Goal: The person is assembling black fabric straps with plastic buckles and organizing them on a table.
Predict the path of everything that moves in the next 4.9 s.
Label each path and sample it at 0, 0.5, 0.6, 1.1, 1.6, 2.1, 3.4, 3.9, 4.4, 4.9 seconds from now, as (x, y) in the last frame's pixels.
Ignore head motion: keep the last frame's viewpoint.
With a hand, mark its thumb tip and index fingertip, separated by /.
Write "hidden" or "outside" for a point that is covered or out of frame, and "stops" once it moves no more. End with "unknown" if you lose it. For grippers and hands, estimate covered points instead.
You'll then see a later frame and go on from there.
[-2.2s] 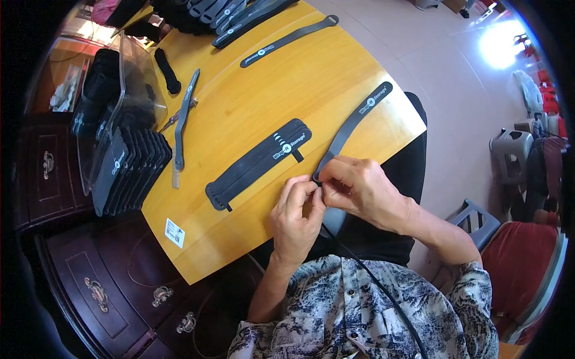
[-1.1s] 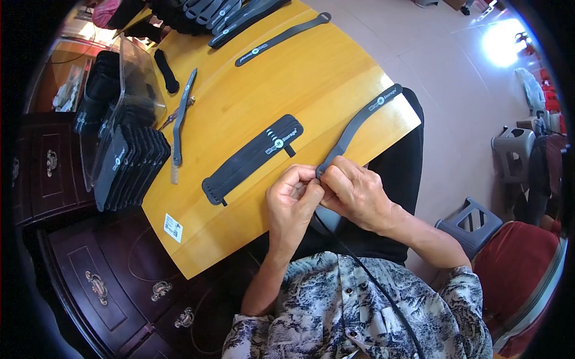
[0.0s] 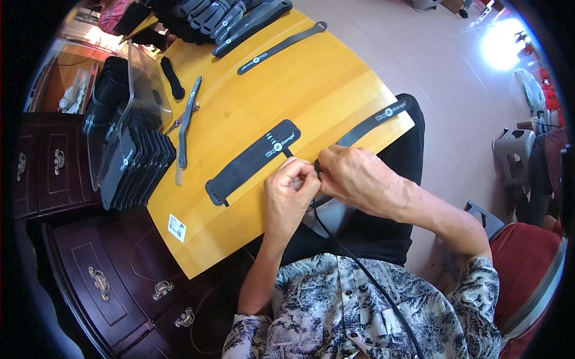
dark grey logo strap: hidden hidden hidden hidden hidden (351, 189) (358, 172) (345, 153) (293, 213) (201, 276)
dark grey logo strap: (359, 131) (352, 130) (353, 132) (354, 155) (361, 160) (356, 184) (367, 162) (354, 155) (288, 111) (142, 31)
left hand: (314, 172)/(316, 177) (318, 175)/(318, 175) (327, 177)/(323, 175) (314, 192)/(318, 193) (335, 210)/(329, 213) (348, 185)/(343, 198) (344, 177)/(345, 196) (346, 157)/(353, 175) (266, 274)/(277, 256) (216, 345)/(222, 328)
right hand: (322, 178)/(335, 172) (324, 179)/(334, 173) (332, 183)/(342, 177) (321, 204)/(341, 201) (344, 223)/(357, 222) (361, 193)/(370, 200) (367, 126)/(378, 169) (354, 150)/(369, 173) (238, 29)/(282, 71) unknown

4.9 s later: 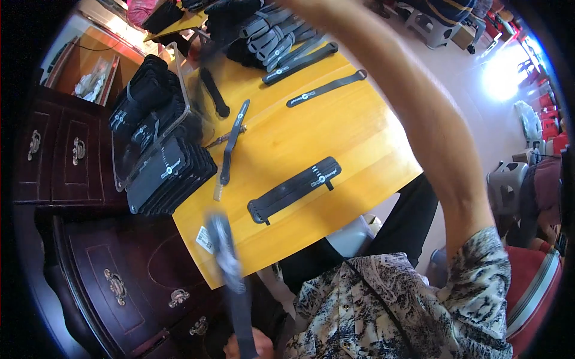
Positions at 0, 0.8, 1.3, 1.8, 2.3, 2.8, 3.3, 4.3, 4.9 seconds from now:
dark grey logo strap: (235, 287) (318, 287) (319, 263) (318, 226) (314, 217) (307, 207) (306, 204) (306, 203) (302, 205)
dark grey logo strap: (214, 49) (300, 88) (337, 110) stops
left hand: (250, 350)/(252, 335) (278, 304)/(287, 295) (282, 276)/(285, 271) (273, 248)/(274, 243) (269, 241)/(269, 234) (262, 230)/(258, 227) (264, 228)/(260, 226) (264, 226)/(260, 229) (259, 226)/(257, 229)
right hand: outside (331, 105)/(342, 102) (300, 171)/(309, 162) (348, 215)/(352, 211) (357, 190)/(350, 190) (352, 181)/(356, 179) (353, 173)/(355, 175) (351, 173)/(353, 174) (345, 172)/(347, 176)

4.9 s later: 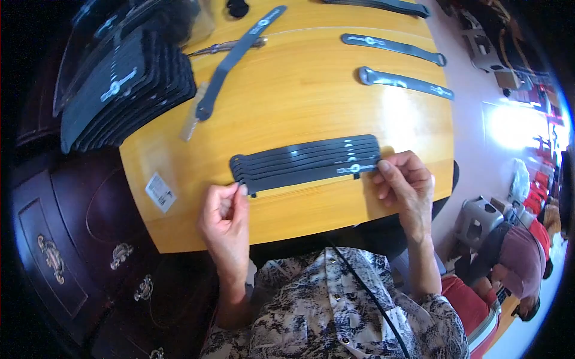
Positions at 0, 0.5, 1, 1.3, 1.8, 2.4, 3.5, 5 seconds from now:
dark grey logo strap: (407, 83) (407, 83) (407, 83) (407, 83) (407, 83) (407, 83) (334, 220) (314, 186)
left hand: (242, 188)/(239, 192) (240, 188)/(236, 194) (240, 187)/(234, 193) (240, 182)/(231, 187) (240, 187)/(245, 188) (238, 173)/(251, 178) (303, 225)/(306, 215) (248, 199)/(242, 193)
right hand: (385, 162)/(384, 166) (379, 162)/(380, 166) (378, 159)/(380, 166) (379, 155)/(388, 157) (372, 163)/(374, 169) (385, 107)/(389, 113) (355, 227)/(358, 213) (391, 175)/(390, 177)

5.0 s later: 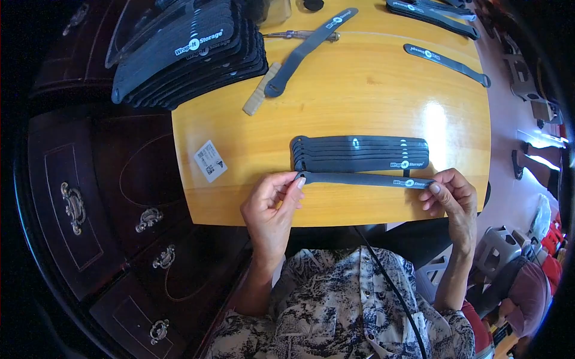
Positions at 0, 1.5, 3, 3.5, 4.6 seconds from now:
dark grey logo strap: (365, 180) (365, 172) (364, 171) stops
dark grey logo strap: (449, 63) (449, 63) (449, 63) (449, 63) (450, 81)
left hand: (300, 181)/(295, 176) (301, 173)/(294, 173) (297, 170)/(287, 174) (310, 176)/(308, 174) (311, 145)/(340, 142)
right hand: (434, 181)/(433, 183) (432, 172)/(431, 176) (425, 164)/(431, 171) (403, 183)/(410, 188) (465, 89)/(462, 81)

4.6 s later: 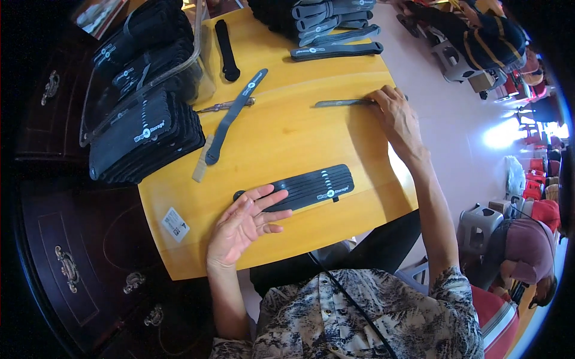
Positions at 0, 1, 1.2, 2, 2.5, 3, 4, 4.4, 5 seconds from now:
dark grey logo strap: (361, 102) (324, 222) (309, 223) (302, 215) (302, 212) (301, 212) (301, 210) (298, 209) (301, 205)
left hand: (246, 197)/(272, 189) (272, 241)/(275, 237) (257, 239)/(257, 234) (250, 233)/(245, 228) (250, 228)/(243, 228) (251, 226)/(243, 228) (245, 225)/(235, 228) stops
right hand: (376, 104)/(373, 98) (355, 214)/(352, 211) (367, 208)/(364, 209) (365, 199)/(368, 201) (364, 197)/(368, 199) (364, 196)/(367, 198) (355, 196)/(359, 199) (352, 194)/(358, 198) (354, 192)/(360, 195)

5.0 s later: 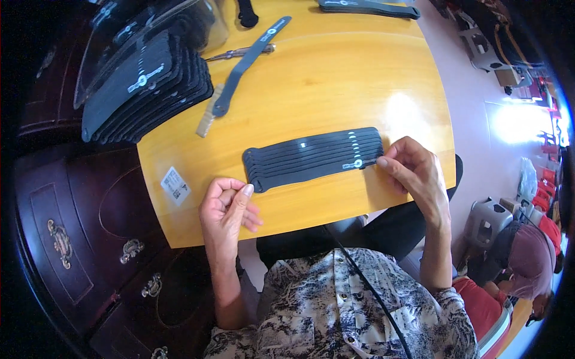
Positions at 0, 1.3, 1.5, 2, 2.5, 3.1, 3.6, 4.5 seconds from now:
grey strap with black back: hidden (246, 55) (249, 51) (351, 126) (422, 167) (403, 172) (372, 204) (440, 244)
left hand: (249, 187)/(244, 190) (238, 81)/(223, 71) (237, 76)/(223, 69) (345, 154)/(350, 144) (428, 184)/(414, 180) (407, 194)/(406, 192) (391, 152)/(398, 140) (436, 244)/(441, 232)
right hand: (380, 160)/(386, 165) outside/(443, 357) (461, 358)/(456, 356) (444, 338)/(461, 318) (397, 245)/(413, 228) (412, 233)/(407, 230) (376, 256)/(378, 252) (451, 261)/(458, 246)

